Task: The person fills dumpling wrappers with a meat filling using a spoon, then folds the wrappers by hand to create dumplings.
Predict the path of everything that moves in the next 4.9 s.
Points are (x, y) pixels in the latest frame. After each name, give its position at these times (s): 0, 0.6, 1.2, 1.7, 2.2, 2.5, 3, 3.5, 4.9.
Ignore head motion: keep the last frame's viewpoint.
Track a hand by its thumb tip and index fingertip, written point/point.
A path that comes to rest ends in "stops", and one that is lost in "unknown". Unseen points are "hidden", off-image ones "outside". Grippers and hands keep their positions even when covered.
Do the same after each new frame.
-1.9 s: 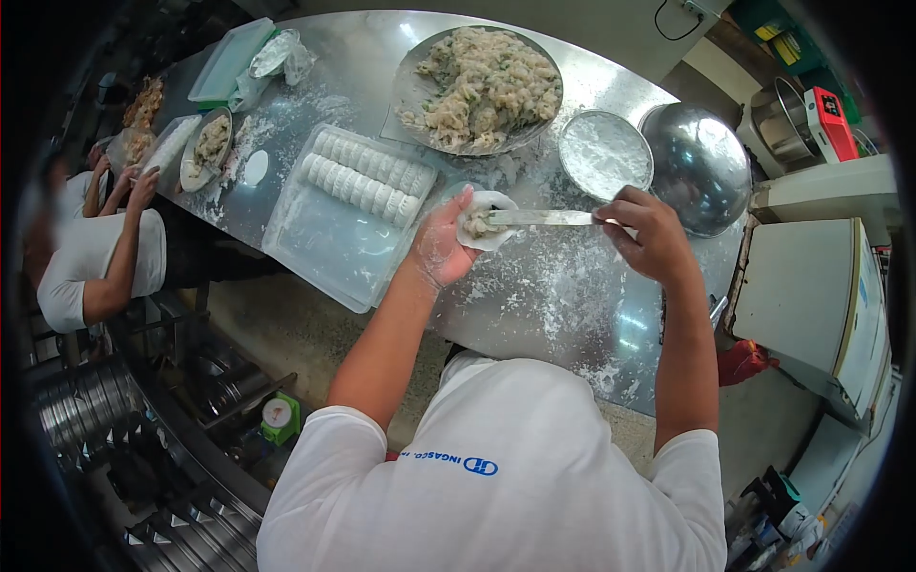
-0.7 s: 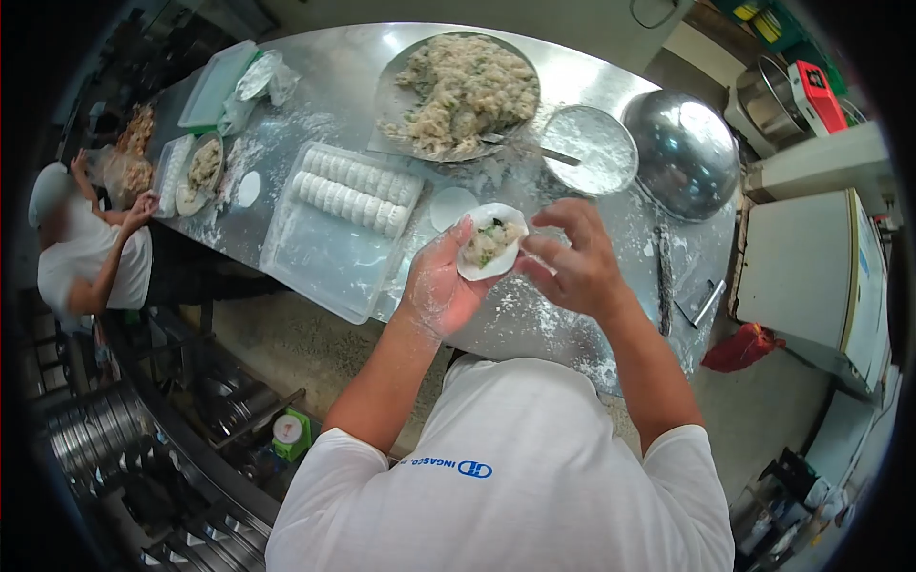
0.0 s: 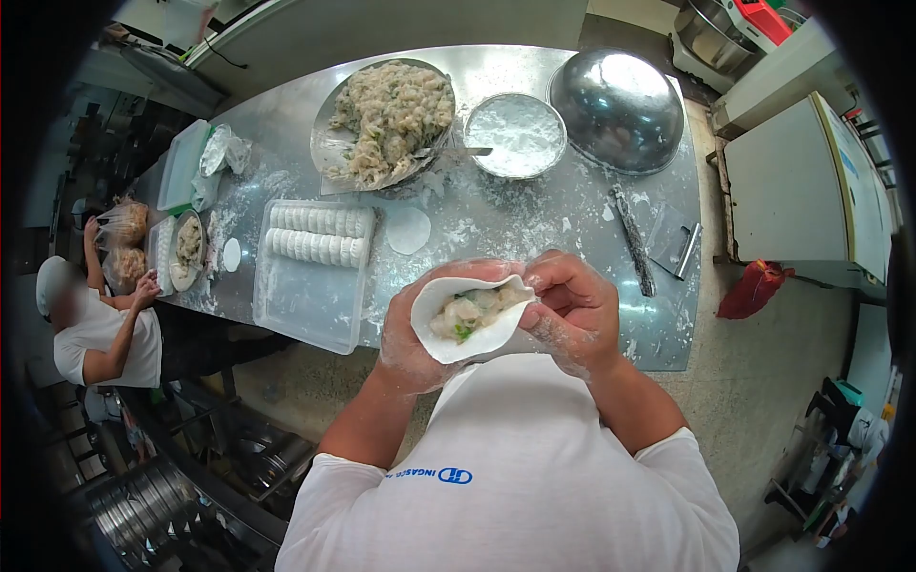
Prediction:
white dumpling wrapper with green-flecked meat filling: (469, 317) (478, 334) (485, 335) (510, 336) (523, 337) (523, 346) (522, 340) (520, 326) (537, 329)
left hand: (503, 344)/(497, 269) (515, 373)/(517, 290) (521, 368)/(530, 292) (541, 365)/(556, 287) (553, 371)/(576, 291) (551, 380)/(576, 302) (554, 375)/(565, 291) (550, 368)/(558, 280) (547, 362)/(572, 287)
right hand: (516, 327)/(523, 286) (525, 324)/(536, 310) (528, 332)/(540, 320) (548, 339)/(562, 325) (557, 345)/(574, 331) (559, 343)/(573, 331) (552, 348)/(568, 331) (552, 344)/(567, 329) (554, 337)/(571, 323)

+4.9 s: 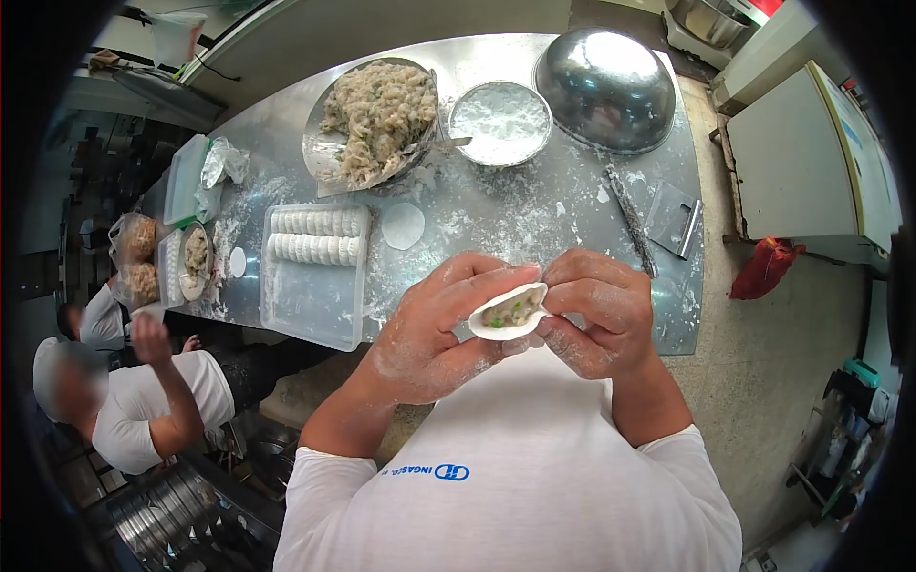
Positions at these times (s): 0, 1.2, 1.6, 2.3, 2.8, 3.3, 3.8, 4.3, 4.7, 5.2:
white dumpling wrapper with green-flecked meat filling: (508, 315) (522, 308) (521, 304) (524, 302) (525, 306) stops
left hand: (522, 348)/(540, 269) (521, 339)/(530, 267) (517, 331)/(524, 261) (513, 321)/(524, 258) (505, 319)/(531, 262) (505, 320)/(530, 266) (505, 314)/(529, 266) (502, 304)/(523, 262) (510, 308)/(528, 270) (499, 308)/(521, 281)
right hand: (529, 322)/(544, 307) (533, 316)/(547, 303) (531, 316)/(546, 302) (529, 311)/(546, 297) (531, 308)/(545, 294) stops

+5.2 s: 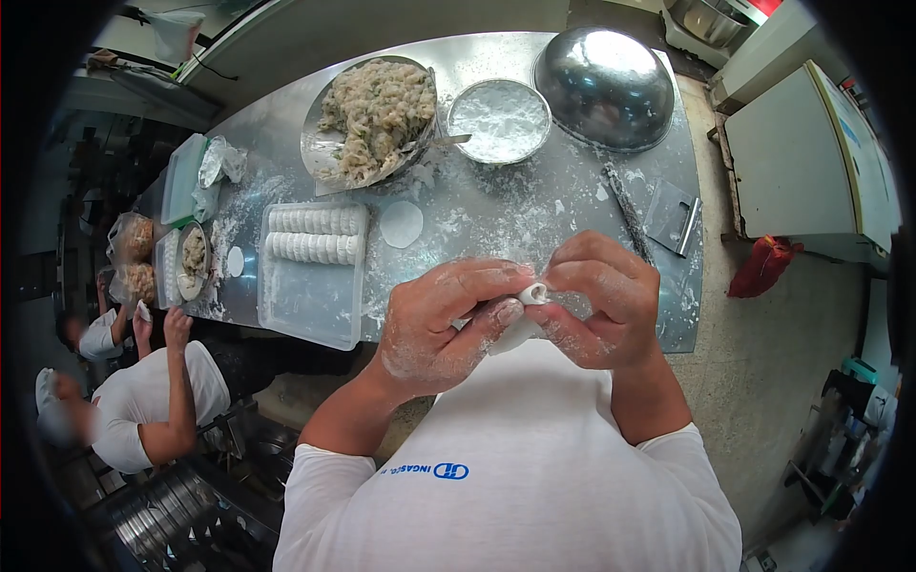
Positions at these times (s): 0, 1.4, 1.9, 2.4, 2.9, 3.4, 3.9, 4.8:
white dumpling wrapper with green-flecked meat filling: (527, 307) (526, 311) (517, 307) (520, 251) (488, 255) (326, 273) (348, 276) (349, 277)
left hand: (501, 305)/(522, 278) (506, 303)/(526, 282) (512, 293)/(525, 269) (501, 258)/(505, 221) (500, 272)/(484, 228) (340, 278)/(327, 257) (351, 283)/(345, 262) (416, 221)/(413, 213)
right hand: (527, 300)/(543, 288) (532, 297)/(547, 288) (530, 290)/(539, 276) (547, 229)/(514, 219) (521, 230)/(490, 219) (567, 241)/(548, 238) (569, 256)/(557, 255) (560, 275)/(557, 269)

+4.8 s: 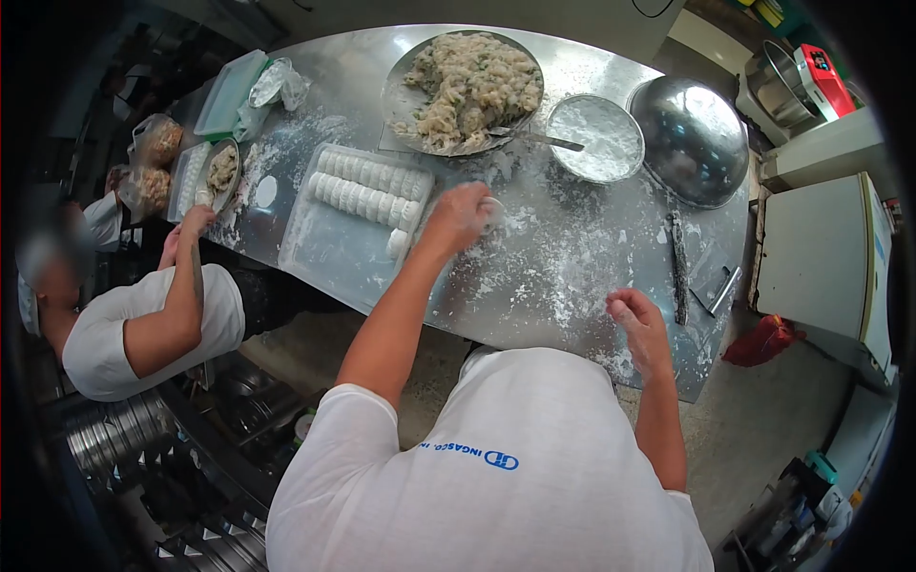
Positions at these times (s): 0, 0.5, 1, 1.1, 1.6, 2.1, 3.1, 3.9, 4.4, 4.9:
flat metal filling spatula: (537, 137) (537, 137) (537, 137) (537, 137) (537, 137) (506, 113) (521, 121) (569, 227) (570, 250) (562, 255)
round white dumpling wrapper: (488, 213) (580, 252) (552, 231) (548, 230) (525, 231) (478, 210) (451, 187) (497, 242) (519, 251) (514, 247)
left hand: (490, 207)/(488, 199) (529, 217)/(547, 226) (519, 185)/(571, 200) (501, 190)/(557, 199) (502, 198)/(538, 205) (469, 202)/(478, 197) (427, 170)/(443, 167) (471, 217)/(504, 218) (493, 223)/(525, 228) (483, 218)/(521, 222)
right hand: (615, 303)/(611, 296) (581, 244)/(577, 233) (544, 263)/(556, 212) (569, 230)/(604, 171) (526, 248)/(525, 205) (539, 114)/(545, 115) (552, 120)/(537, 125) (627, 241)/(616, 234) (632, 266)/(620, 258) (627, 256)/(615, 249)

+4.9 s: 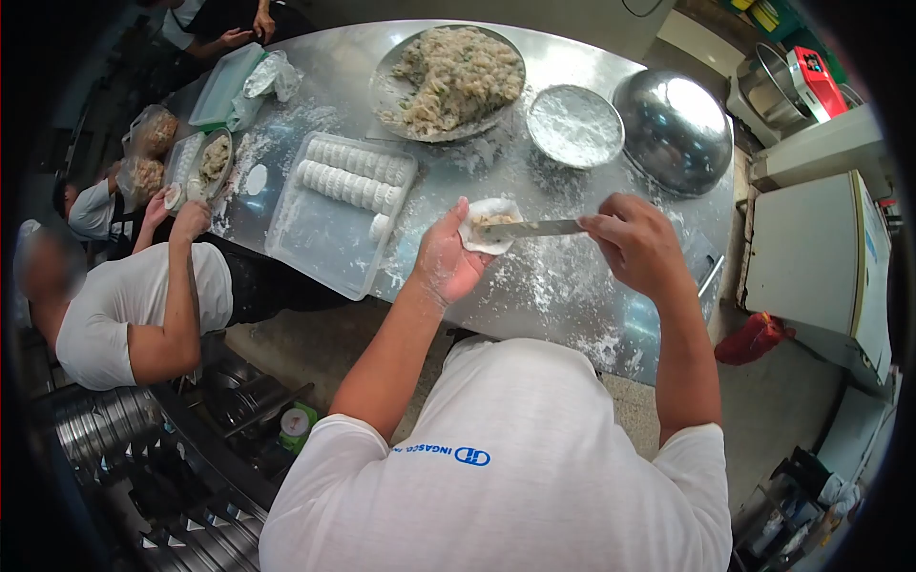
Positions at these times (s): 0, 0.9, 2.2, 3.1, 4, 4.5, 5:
flat metal filling spatula: (535, 229) (534, 213) (499, 200) (510, 124) stops
round white dumpling wrapper: (491, 226) (478, 213) (455, 213) (482, 220) (530, 296) (547, 301) (550, 305)
left hand: (460, 197)/(498, 202) (446, 191)/(480, 193) (423, 190)/(455, 189) (448, 202)/(483, 195) (558, 338)/(562, 258) (576, 349)/(583, 267) (583, 352)/(593, 280)
right hand: (602, 231)/(589, 223) (594, 220)/(582, 210) (562, 203)/(552, 196) (507, 248)/(507, 235) (570, 314)/(583, 290) (581, 308)/(592, 295) (584, 314)/(599, 303)

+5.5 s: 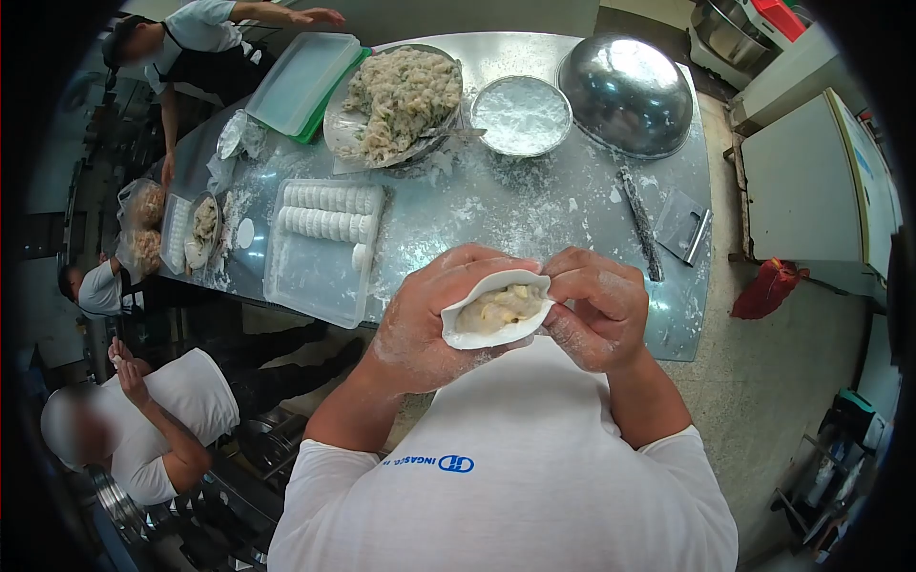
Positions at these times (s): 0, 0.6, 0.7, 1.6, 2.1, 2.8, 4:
round white dumpling wrapper: (497, 309) (504, 313) (504, 315) (507, 301) (510, 306) (517, 298) (525, 294)
left hand: (536, 365)/(533, 271) (539, 365)/(541, 273) (540, 370)/(544, 277) (534, 347)/(540, 262) (529, 346)/(546, 266) (532, 334)/(542, 261) (529, 325)/(545, 252)

